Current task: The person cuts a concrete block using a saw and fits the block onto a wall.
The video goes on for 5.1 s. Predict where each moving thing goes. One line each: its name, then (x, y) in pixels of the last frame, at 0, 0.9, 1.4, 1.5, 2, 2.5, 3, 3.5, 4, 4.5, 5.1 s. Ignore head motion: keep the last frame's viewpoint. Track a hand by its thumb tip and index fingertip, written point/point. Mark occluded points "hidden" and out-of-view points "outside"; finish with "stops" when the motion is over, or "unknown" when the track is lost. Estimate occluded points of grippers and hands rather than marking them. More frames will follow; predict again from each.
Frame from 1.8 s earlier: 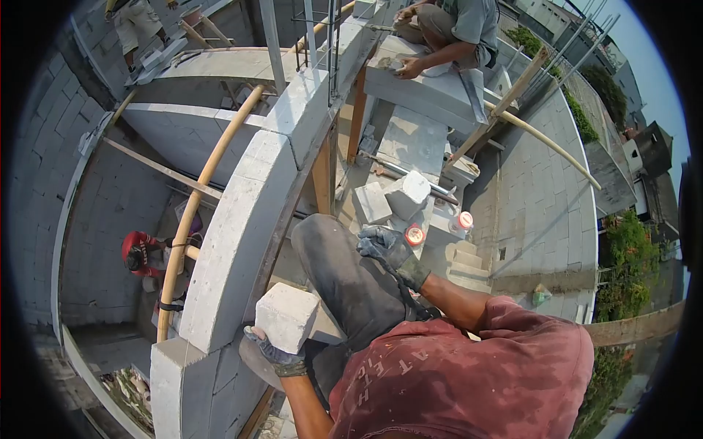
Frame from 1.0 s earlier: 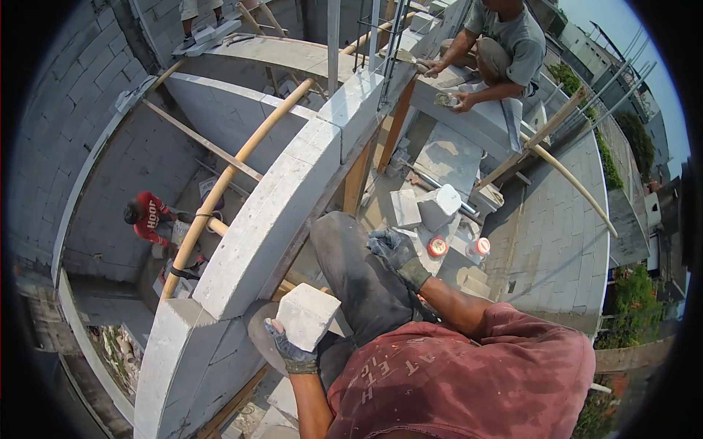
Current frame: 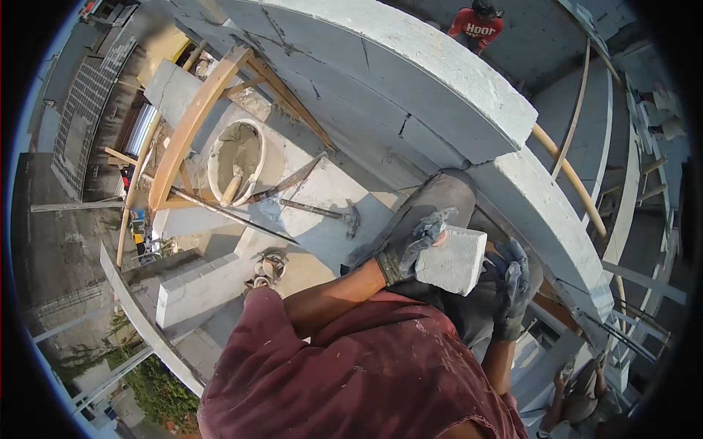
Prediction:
small white concrete block: (451, 259) (434, 238) (442, 238) (442, 238) (449, 235) (446, 236) (477, 228) (440, 236) (503, 271) (465, 277) (459, 270)
rusty machete with wooden handle: (292, 182) (292, 182) (297, 176) (299, 172) (313, 170) (474, 122) (547, 243) (589, 339) (547, 413) (492, 320) (477, 305)
left hand: (439, 229)/(452, 214) (255, 206)/(245, 207) (266, 212)/(258, 201) (267, 216)/(259, 207) (302, 235)/(298, 236) (408, 252)/(399, 239) (446, 273)/(469, 238) (410, 234)/(468, 206) (493, 278)/(517, 246) (468, 274)/(468, 268) (466, 264)/(471, 255)
right hand: (518, 264)/(509, 242) (442, 253)/(458, 214) (457, 248)/(465, 226) (456, 247)/(460, 227) (456, 250)/(458, 229) (456, 236)/(458, 226) (469, 253)/(476, 242) (559, 338)/(550, 339) (523, 405)/(512, 401) (449, 325)/(449, 324) (446, 307)/(443, 308)

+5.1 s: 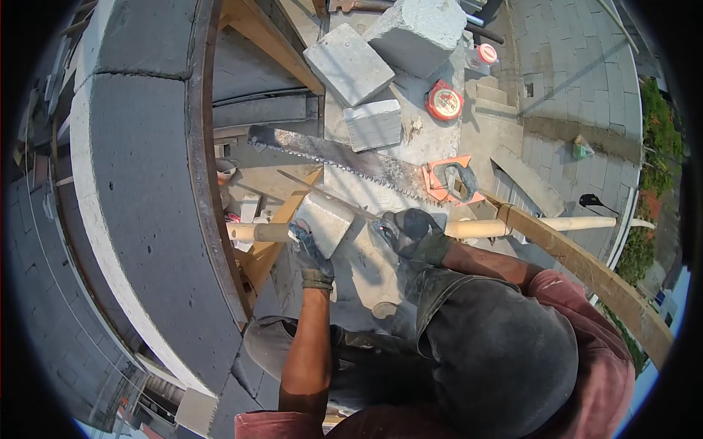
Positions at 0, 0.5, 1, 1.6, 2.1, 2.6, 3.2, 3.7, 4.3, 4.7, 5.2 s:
small white concrete block: (323, 222) (321, 223) (323, 220) (324, 217) (320, 222) (296, 222) (327, 222) (302, 231) (344, 226) (263, 239) (80, 199)
rusty machete with wooden handle: (343, 205) (338, 205) (346, 210) (342, 196) (337, 206) (348, 191) (356, 183) (364, 160) (362, 168) (376, 166) (354, 162)
left hand: (309, 231)/(294, 217) (306, 229)/(296, 214) (297, 226)/(297, 213) (290, 225)/(301, 213) (283, 218)/(300, 205) (259, 228)/(286, 205) (306, 228)/(306, 222) (348, 264)/(243, 222) (375, 249)/(313, 208) (318, 293)/(230, 248) (163, 222)/(38, 228)
right hand: (384, 232)/(388, 225) (388, 234)/(390, 227) (385, 238)/(391, 233) (379, 222)/(385, 217) (382, 235)/(388, 230) (389, 224)/(391, 222) (388, 221)/(391, 195) (436, 184)/(431, 152) (417, 189)/(416, 165) (429, 188)/(430, 165) (424, 187)/(429, 173)

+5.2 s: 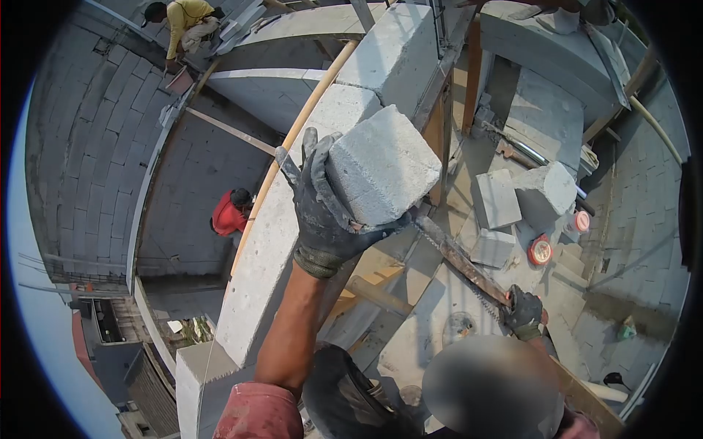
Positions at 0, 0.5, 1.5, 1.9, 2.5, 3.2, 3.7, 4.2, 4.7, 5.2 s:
small white concrete block: (382, 167) (311, 126) (301, 136) (302, 139) (286, 146) (283, 150) (283, 150) (283, 150) (291, 148) (290, 146)
rusty machete with wooden handle: (467, 267) (472, 273) (471, 272) (471, 273) (474, 279) stops
left hand: (406, 222)/(339, 143) (347, 173)/(271, 130) (324, 175)/(262, 135) (319, 175)/(264, 139) (307, 177)/(261, 151) (307, 182)/(253, 152) (308, 183)/(249, 152) (302, 183)/(249, 156) (327, 191)/(289, 159) (332, 188)/(299, 164)

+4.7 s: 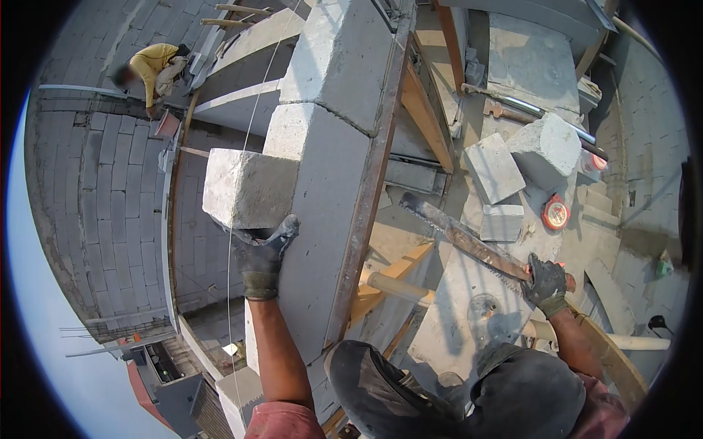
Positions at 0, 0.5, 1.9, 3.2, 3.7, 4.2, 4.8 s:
small white concrete block: (249, 189) (249, 187) (250, 184) (240, 185) (235, 190) (236, 184) (241, 187)
rusty machete with wooden handle: (491, 258) (493, 256) (573, 81) (548, 89) stops
left hand: (294, 221)/(254, 198) (298, 217)/(265, 199) (299, 219)/(254, 196) (293, 220)/(223, 191) (280, 222)/(219, 201) (276, 210)/(225, 200) (274, 206)/(223, 200)
right hand: (526, 283)/(534, 257) (526, 283)/(533, 256) (596, 121)/(604, 102) (504, 167)/(510, 125) (482, 225)/(482, 193) (589, 132)/(588, 115) (543, 217)/(537, 207)

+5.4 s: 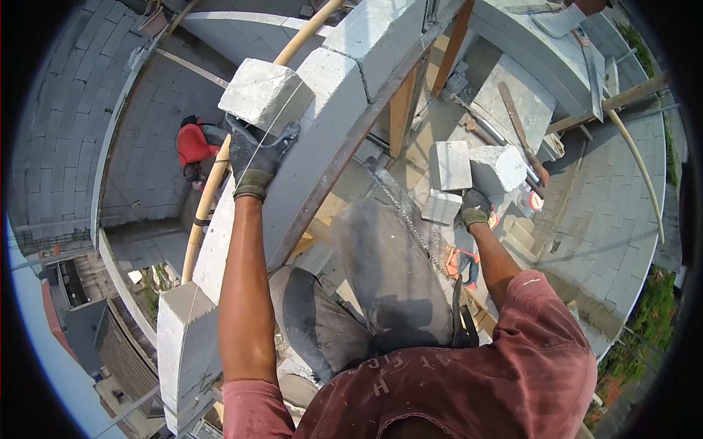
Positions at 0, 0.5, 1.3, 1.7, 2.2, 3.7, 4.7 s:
small white concrete block: (265, 97) (264, 97) (265, 97) (265, 96) (266, 96) (192, 191) (290, 396)
left hand: (296, 124)/(240, 104) (295, 126)/(245, 106) (295, 127)/(241, 107) (296, 126)/(244, 106) (293, 121)/(243, 102) (207, 196)/(181, 206) (299, 405)/(302, 398)
right hand: (467, 195)/(468, 198) (467, 212)/(466, 199) (338, 144)/(331, 137) (332, 130)/(323, 127) (350, 152)/(344, 150) (457, 235)/(456, 233) (195, 300)/(183, 286)

